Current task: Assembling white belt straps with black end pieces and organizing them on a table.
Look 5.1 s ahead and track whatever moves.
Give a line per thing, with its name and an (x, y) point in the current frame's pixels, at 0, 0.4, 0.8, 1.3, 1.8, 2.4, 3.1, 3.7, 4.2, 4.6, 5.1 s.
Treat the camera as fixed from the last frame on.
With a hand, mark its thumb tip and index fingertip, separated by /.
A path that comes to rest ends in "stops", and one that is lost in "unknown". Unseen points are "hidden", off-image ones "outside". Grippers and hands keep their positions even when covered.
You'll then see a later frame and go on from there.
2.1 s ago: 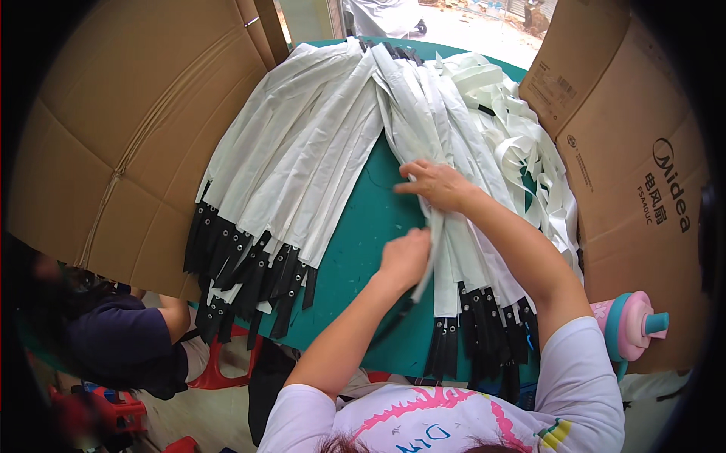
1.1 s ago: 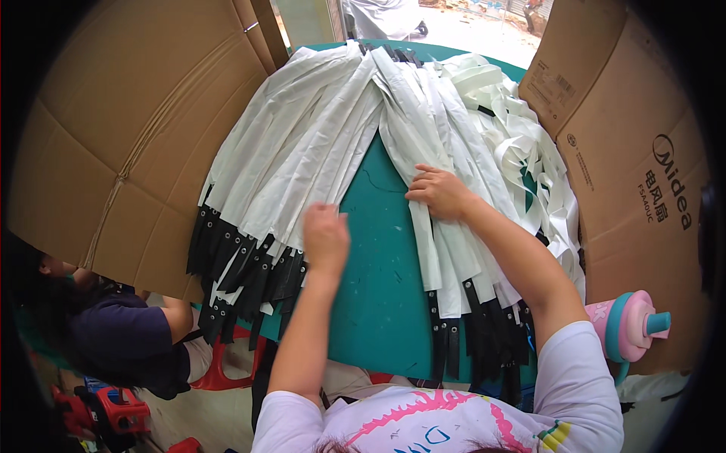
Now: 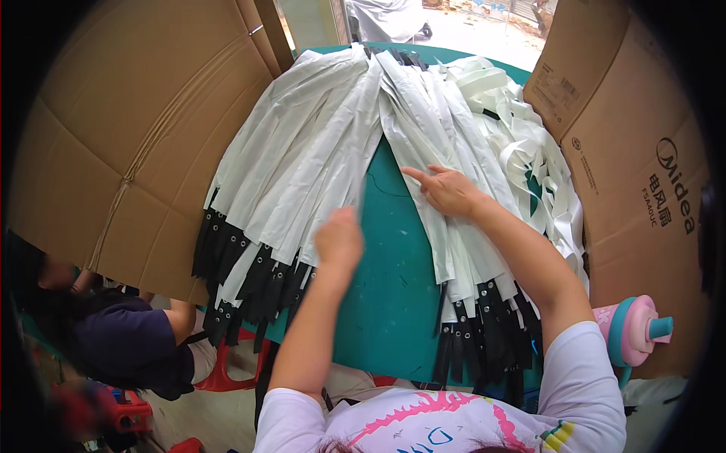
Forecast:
white strap with black ends: hidden hidden hidden hidden hidden hidden hidden (411, 188) (368, 183) hidden hidden
left hand: (347, 221)/(349, 219) (305, 211)/(287, 204) (403, 246)/(398, 235) (322, 221)/(321, 211) (294, 214)/(284, 208) (329, 224)/(312, 216) (332, 225)/(321, 219) (367, 219)/(357, 217) (366, 231)/(363, 223) (292, 207)/(276, 195) (310, 204)/(307, 200)
right hand: (431, 197)/(407, 183) (427, 200)/(413, 200) (415, 193)/(389, 182) (422, 194)/(404, 188) (420, 192)/(407, 188) (418, 190)/(403, 190) (418, 182)/(420, 180) (419, 183)/(413, 184) (411, 186)/(384, 178) (419, 185)/(409, 186) (393, 173)/(381, 164)

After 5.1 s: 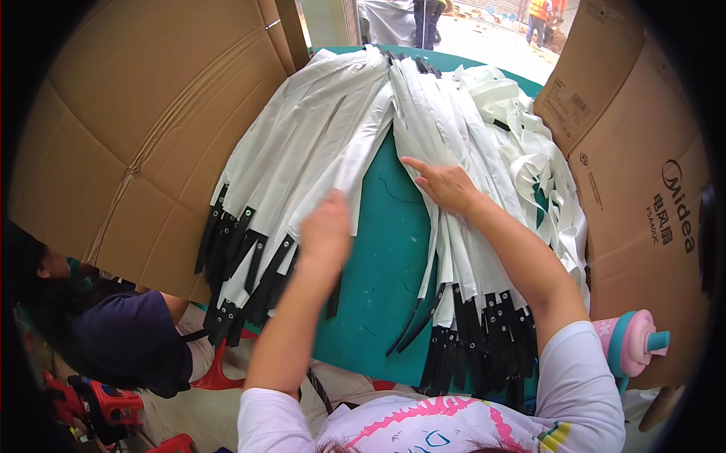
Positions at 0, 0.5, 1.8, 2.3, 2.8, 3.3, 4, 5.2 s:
left hand: (332, 209)/(328, 204) (315, 208)/(302, 201) (320, 218)/(314, 214) (358, 217)/(339, 207) (331, 213)/(328, 213) (394, 233)/(385, 223) (407, 230)/(397, 215) (409, 224)/(399, 221)
right hand: (418, 182)/(405, 172) (417, 203)/(393, 182) (407, 186)/(396, 172) (406, 204)/(407, 196) (416, 202)/(418, 196) (445, 203)/(429, 203) (443, 200)/(416, 197) (436, 193)/(421, 183)

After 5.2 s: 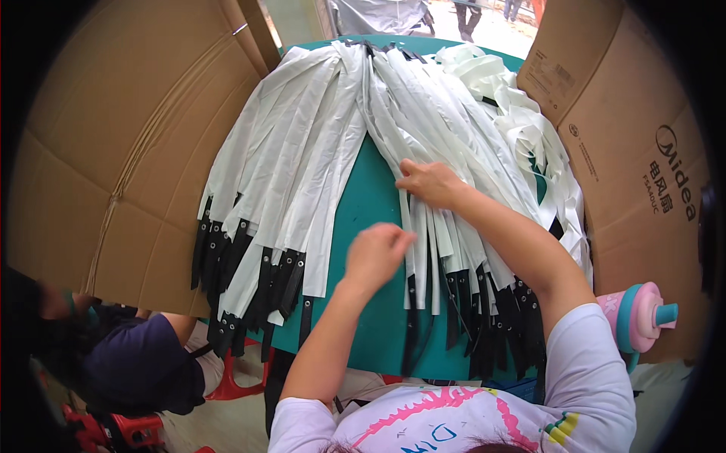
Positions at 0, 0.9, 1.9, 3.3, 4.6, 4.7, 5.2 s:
white strap with black ends: hidden hidden hidden hidden (327, 174) (348, 173) hidden
left hand: (384, 228)/(375, 225) (332, 199)/(316, 189) (392, 212)/(386, 205) (377, 219)/(370, 218) (330, 220)/(322, 221) (350, 223)/(349, 228) (291, 223)/(278, 214)
right hand: (413, 189)/(395, 180) (410, 169)/(407, 170) (383, 176)/(391, 168) (382, 184)/(402, 186) (393, 187)/(381, 168) (390, 192)/(365, 177) (377, 194)/(388, 198)

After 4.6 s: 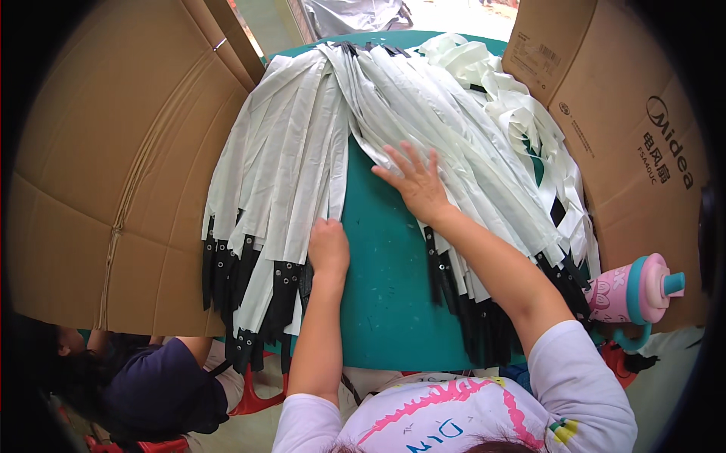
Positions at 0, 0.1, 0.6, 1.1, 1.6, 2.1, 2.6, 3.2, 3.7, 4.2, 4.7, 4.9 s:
white strap with black ends: (337, 179) (357, 177) hidden hidden hidden hidden hidden hidden hidden hidden hidden hidden
white strap with black ends: hidden hidden hidden hidden hidden hidden hidden (370, 197) (400, 216) (401, 227) hidden hidden
left hand: (344, 224)/(336, 225) (364, 226)/(363, 230) (306, 231)/(292, 223) (388, 229)/(383, 227) (392, 234)/(387, 220) (300, 234)/(288, 227) (281, 248)/(269, 247) (382, 229)/(377, 222) (328, 241)/(316, 234) (379, 233)/(369, 234) (408, 244)/(401, 222) (358, 243)/(344, 231)
right hand: (403, 187)/(390, 169) (401, 191)/(376, 179) (390, 195)/(399, 198) (378, 193)/(391, 193) (380, 189)/(397, 192) (383, 201)/(368, 189) (384, 191)/(381, 182) (370, 201)/(383, 200) (381, 187)/(379, 186) (369, 197)/(381, 199) (377, 195)/(379, 183) (390, 192)/(383, 179)

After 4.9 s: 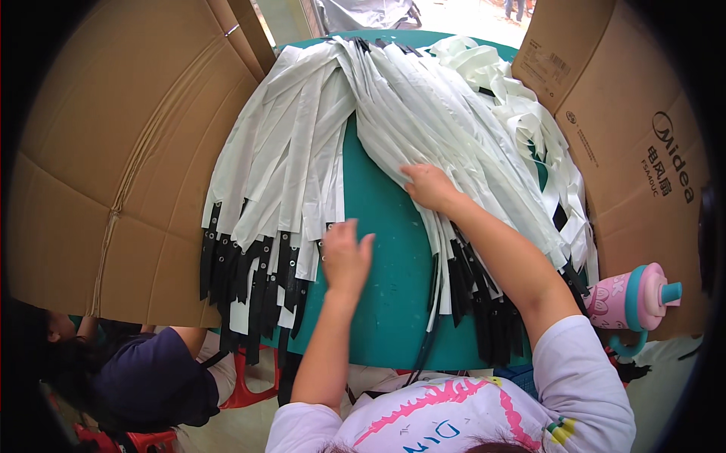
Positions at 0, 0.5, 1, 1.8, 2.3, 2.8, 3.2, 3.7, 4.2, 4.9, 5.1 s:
white strap with black ends: (335, 176) (365, 178) hidden hidden hidden hidden hidden hidden hidden hidden hidden
white strap with black ends: hidden hidden hidden hidden hidden hidden hidden (320, 164) (331, 149) (368, 148) hidden
left hand: (374, 236)/(360, 223) (369, 239)/(366, 236) (310, 200)/(291, 192) (415, 205)/(406, 206) (294, 173)/(291, 170) (386, 206)/(376, 196) (384, 219)/(376, 203) (333, 202)/(322, 190) (347, 190)/(342, 184) (385, 222)/(382, 209) (321, 209)/(305, 201)
right hand: (408, 186)/(400, 173) (395, 184)/(407, 188) (414, 193)/(421, 192) (410, 193)/(421, 189) (418, 189)/(414, 161) (410, 196)/(396, 191) (393, 198)/(380, 182) (414, 181)/(381, 167) (397, 180)/(364, 168) (381, 187)/(362, 181) (391, 186)/(390, 187)

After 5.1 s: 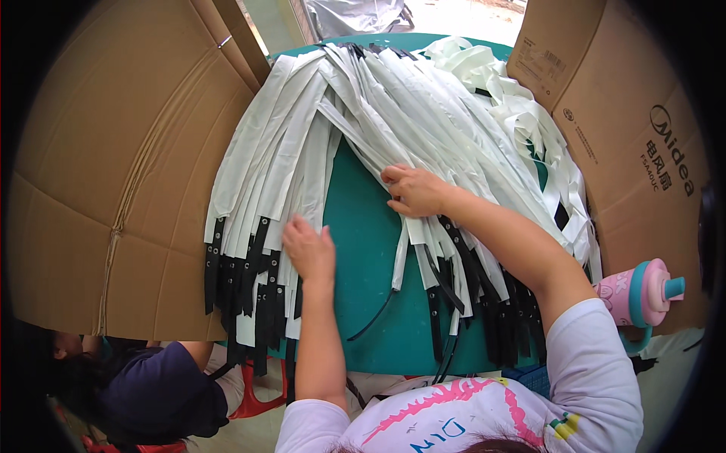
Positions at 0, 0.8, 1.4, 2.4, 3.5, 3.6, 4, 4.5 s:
white strap with black ends: hidden hidden hidden hidden (313, 167) (342, 164) hidden hidden
left hand: (328, 224)/(312, 217) (279, 206)/(262, 198) (275, 205)/(263, 195) (309, 252)/(301, 238) (312, 220)/(308, 215) (353, 228)/(349, 222) (286, 231)/(274, 222) (339, 227)/(329, 219)
right hand: (397, 200)/(396, 199) (413, 210)/(395, 207) (408, 201)/(397, 201) (392, 197)/(382, 196) (374, 195)/(356, 187) (374, 197)/(352, 190) (384, 194)/(368, 197) (381, 200)/(374, 200)

